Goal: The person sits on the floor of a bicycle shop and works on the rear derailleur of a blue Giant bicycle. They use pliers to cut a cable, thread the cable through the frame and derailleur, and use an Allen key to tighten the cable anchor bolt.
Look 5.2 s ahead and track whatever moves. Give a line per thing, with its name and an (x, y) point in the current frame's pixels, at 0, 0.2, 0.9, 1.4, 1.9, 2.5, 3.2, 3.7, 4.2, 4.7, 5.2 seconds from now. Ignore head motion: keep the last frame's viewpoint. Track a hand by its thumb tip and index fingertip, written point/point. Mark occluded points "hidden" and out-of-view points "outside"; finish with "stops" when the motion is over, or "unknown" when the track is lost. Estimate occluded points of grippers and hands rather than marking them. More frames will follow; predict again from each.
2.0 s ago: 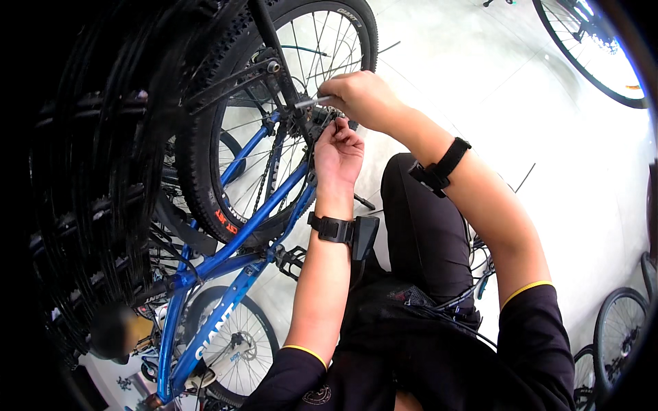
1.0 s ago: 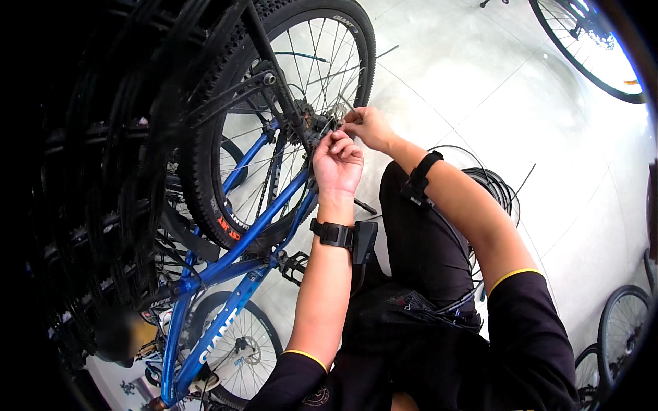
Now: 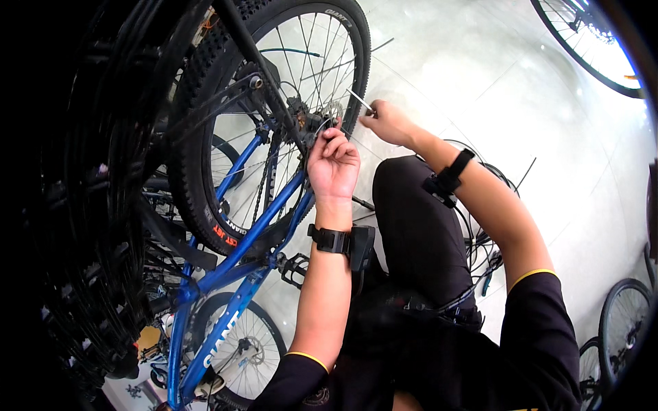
silver Allen key: (366, 105) (372, 127) (364, 136) (367, 135) (368, 135) (368, 133) (369, 136) (352, 105) (364, 108) (370, 141) (371, 137)
right hand: (363, 122)/(367, 118) (382, 135)/(380, 133) (381, 152)/(376, 140) (379, 147)/(379, 144) (381, 143)/(389, 143) (379, 143)/(380, 149) (391, 151)/(392, 147) (338, 127)/(340, 124) (346, 129)/(351, 130) (385, 146)/(380, 147) (382, 142)/(371, 149)

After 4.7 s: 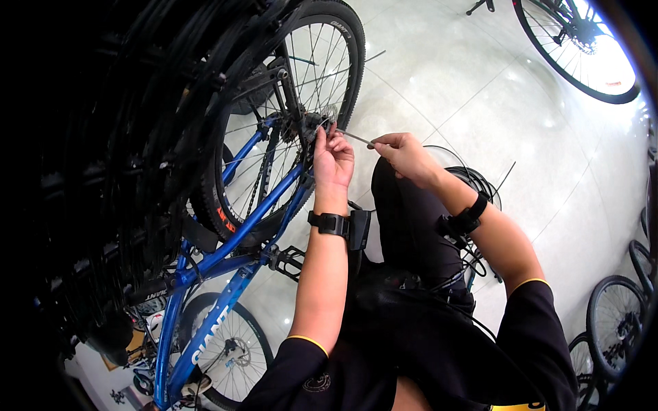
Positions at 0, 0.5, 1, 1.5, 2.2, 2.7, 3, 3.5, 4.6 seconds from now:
silver Allen key: (364, 141) (364, 137) (363, 136) (349, 109) (351, 107) (356, 105) (328, 111) (351, 98) (352, 128)
right hand: (377, 145)/(372, 147) (375, 142)/(364, 148) (372, 141)/(375, 141) (340, 126)/(342, 124) (338, 126)/(340, 128) (342, 124)/(343, 119) (332, 123)/(331, 114) (336, 108)/(337, 107) (336, 123)/(341, 132)

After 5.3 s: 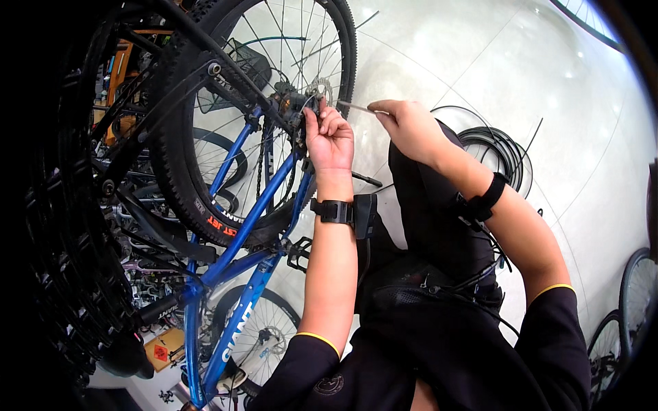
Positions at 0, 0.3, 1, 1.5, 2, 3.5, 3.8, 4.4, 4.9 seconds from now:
silver Allen key: (366, 109) (362, 109) (351, 111) (352, 111) (356, 109) (365, 115) (363, 113) (361, 110) (371, 89)
left hand: (302, 110)/(321, 98) (301, 109)/(321, 99) (302, 109)/(320, 102) (301, 110)/(321, 100) (301, 111)/(320, 101) (303, 110)/(321, 100) (303, 110)/(321, 101) (335, 158)/(344, 151) (301, 404)/(300, 398)
right hand: (381, 116)/(377, 110) (369, 115)/(371, 110) (376, 132)/(363, 112) (367, 118)/(364, 111) (366, 113)/(371, 121) (387, 128)/(390, 128) (394, 128)/(393, 134) (389, 122)/(392, 131) (393, 108)/(403, 118)

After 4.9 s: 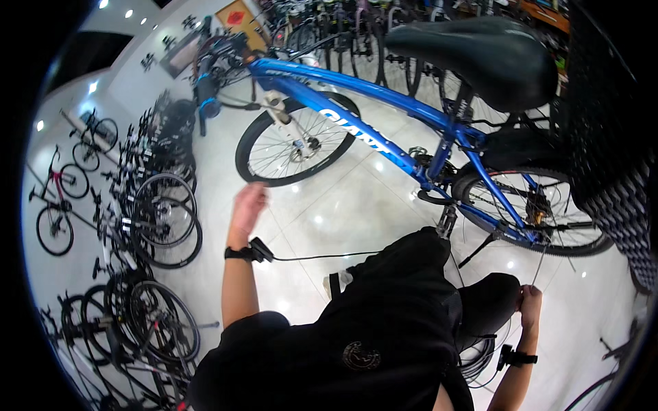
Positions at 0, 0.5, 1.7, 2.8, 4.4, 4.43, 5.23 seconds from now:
silver Allen key: (538, 270) (537, 279) (526, 282) (541, 267) (532, 261) stops
left hand: (254, 194)/(260, 192) (191, 101)/(193, 112) (175, 93)/(181, 94) (171, 94)/(177, 94) (513, 244)/(515, 250) (520, 241)/(522, 247) (537, 228)/(534, 240)
right hand: (525, 284)/(518, 291) (522, 297)/(521, 302) (517, 296)/(510, 303) (536, 283)/(532, 280) (530, 275)/(523, 278) (529, 272)/(521, 276) (526, 278)/(525, 280)

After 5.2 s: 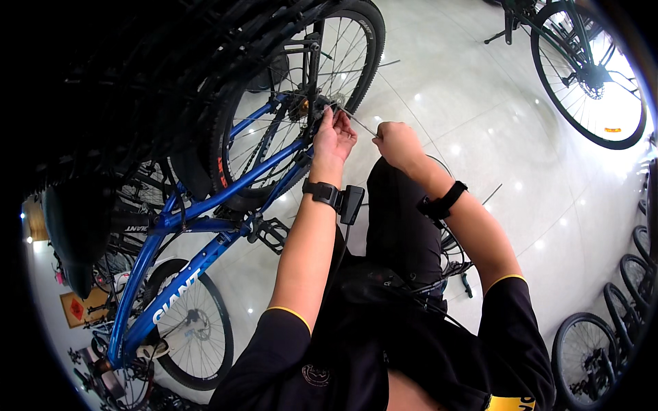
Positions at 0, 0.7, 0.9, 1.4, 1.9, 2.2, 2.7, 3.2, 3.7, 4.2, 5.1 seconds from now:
silver Allen key: (364, 126) (375, 138) (375, 109) (357, 107) (357, 106) (360, 110) (354, 96) (344, 86) (358, 108) (359, 109) (359, 128)
right hand: (377, 139)/(380, 139) (375, 144)/(382, 145) (364, 120)/(364, 120) (339, 114)/(342, 120) (338, 115)/(343, 119) (342, 116)/(344, 123) (340, 113)/(345, 103) (337, 106)/(339, 102) (344, 115)/(340, 118) (342, 111)/(340, 117) (367, 139)/(367, 136)

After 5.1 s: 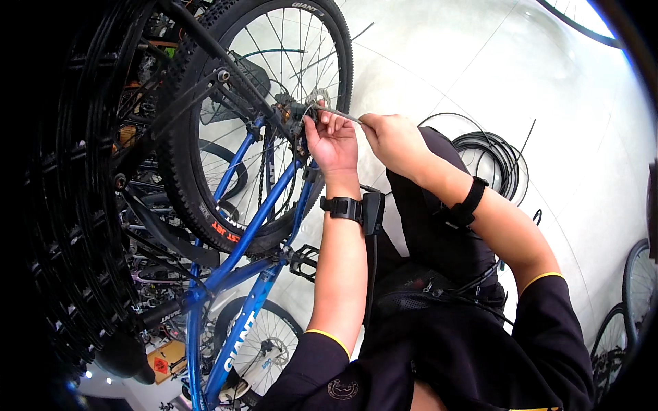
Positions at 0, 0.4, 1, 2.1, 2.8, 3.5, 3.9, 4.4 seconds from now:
silver Allen key: (353, 119) (350, 118) (352, 117) (350, 118) (398, 103) (362, 58) (357, 51) (343, 46)
left hand: (301, 116)/(320, 103) (302, 117)/(320, 102) (305, 116)/(322, 101) (304, 117)/(322, 102) (376, 124)/(385, 119) (236, 310)/(236, 305) (204, 325)/(184, 330) (178, 306)/(166, 307)
right hand: (366, 128)/(366, 124) (365, 127)/(365, 123) (367, 118)/(363, 134) (362, 122)/(371, 132) (397, 86)/(390, 91) (336, 112)/(339, 104) (341, 105)/(344, 102) (337, 104)/(340, 100)

